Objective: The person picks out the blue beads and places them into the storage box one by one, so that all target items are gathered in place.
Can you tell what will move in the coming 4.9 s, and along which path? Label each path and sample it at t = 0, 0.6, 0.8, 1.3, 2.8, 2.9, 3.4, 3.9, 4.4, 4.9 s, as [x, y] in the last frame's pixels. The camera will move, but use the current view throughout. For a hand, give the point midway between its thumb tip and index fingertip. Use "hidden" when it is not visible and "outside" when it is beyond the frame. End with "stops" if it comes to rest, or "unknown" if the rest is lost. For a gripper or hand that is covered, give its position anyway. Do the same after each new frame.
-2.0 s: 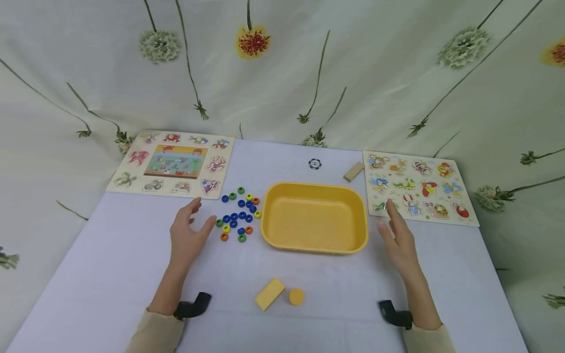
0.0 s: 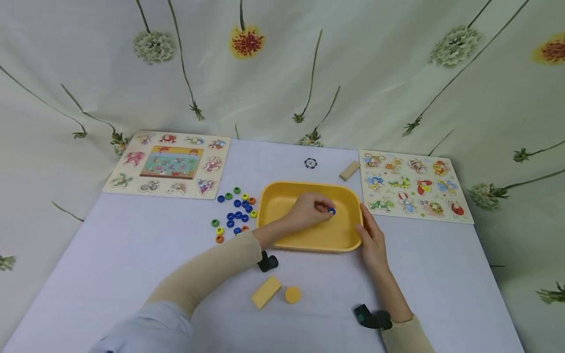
blue bead: [230, 216] [230, 216] [230, 216] hidden [230, 211] [229, 206] [310, 199] [329, 216] stops
left hand: [322, 213] [328, 218] [328, 216] [259, 194] [221, 210] [224, 204] [300, 202] [320, 218] [320, 214] [238, 203]

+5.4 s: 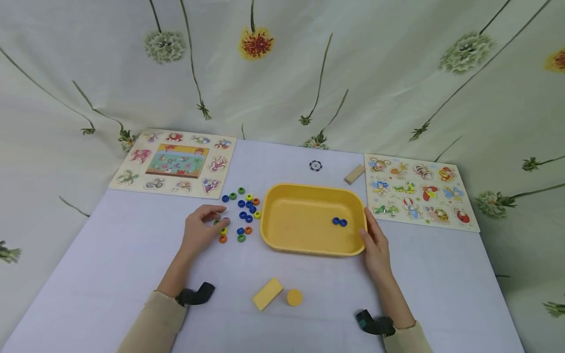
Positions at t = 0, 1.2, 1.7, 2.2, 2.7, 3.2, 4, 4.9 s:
blue bead: [225, 221] [314, 210] [327, 219] [333, 220] stops
blue bead: [240, 231] [240, 231] [240, 231] [240, 231] [240, 231] [240, 231] [240, 228] [312, 205]
left hand: [217, 212] [305, 211] [318, 219] [322, 211] [240, 209] [226, 220] [231, 226] [303, 208]

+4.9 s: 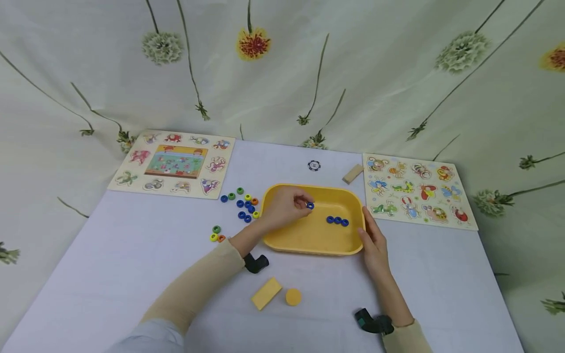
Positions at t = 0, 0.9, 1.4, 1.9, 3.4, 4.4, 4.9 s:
blue bead: [310, 205] [326, 218] stops
blue bead: [242, 215] [242, 215] [242, 215] [242, 215] [304, 205] [322, 218] [321, 219]
left hand: [301, 207] [317, 215] [269, 203] [227, 203] [295, 206] [311, 214] [249, 204]

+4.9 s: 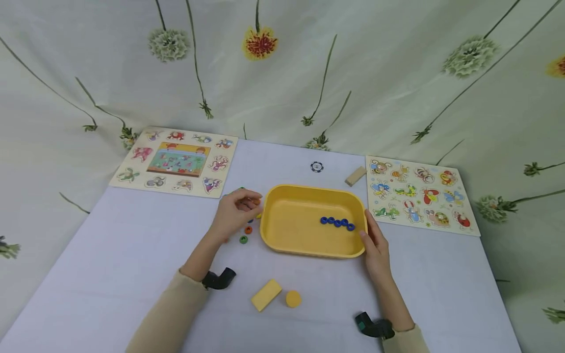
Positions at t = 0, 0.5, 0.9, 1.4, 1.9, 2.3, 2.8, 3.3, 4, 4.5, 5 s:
blue bead: [250, 218] [250, 218] [249, 218] [274, 197] [315, 215] [318, 219] stops
blue bead: [226, 198] [226, 198] [226, 198] [226, 198] [226, 198] [226, 198] [226, 198] [226, 198] [226, 198] [258, 195] [307, 207]
left hand: [252, 204] [239, 214] [239, 218] [264, 199] [304, 215] [306, 218] [275, 201] [218, 192] [216, 197] [250, 196] [296, 209]

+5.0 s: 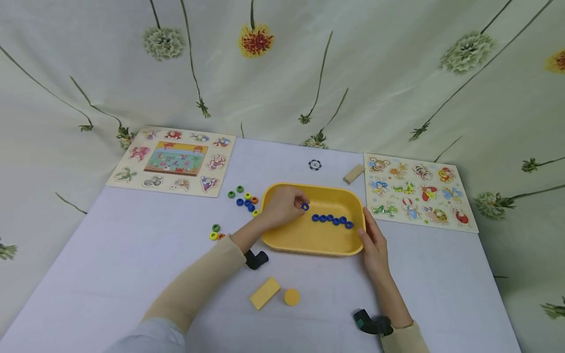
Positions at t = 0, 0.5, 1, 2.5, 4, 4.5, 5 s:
blue bead: [305, 206] [316, 217] stops
blue bead: [239, 202] [239, 202] [239, 202] [244, 195] [315, 225] stops
left hand: [294, 207] [304, 218] [277, 202] [235, 196] [300, 217] [237, 195] [236, 202]

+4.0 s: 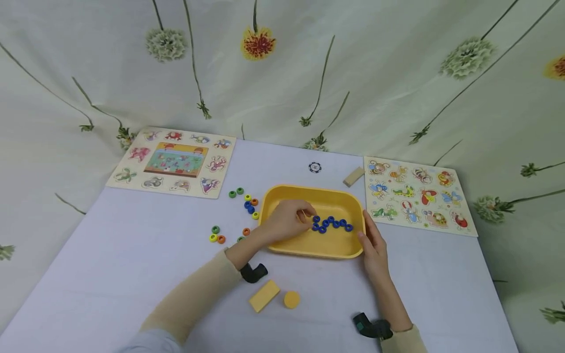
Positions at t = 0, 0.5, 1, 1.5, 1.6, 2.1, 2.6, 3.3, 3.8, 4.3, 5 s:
blue bead: [247, 205] [247, 205] [247, 205] [247, 205] [246, 204] [269, 199] [311, 213] [312, 221] stops
left hand: [301, 219] [237, 197] [236, 204] [238, 204] [238, 204] [261, 200] [301, 215] [303, 222] [273, 201] [239, 202] [243, 208]

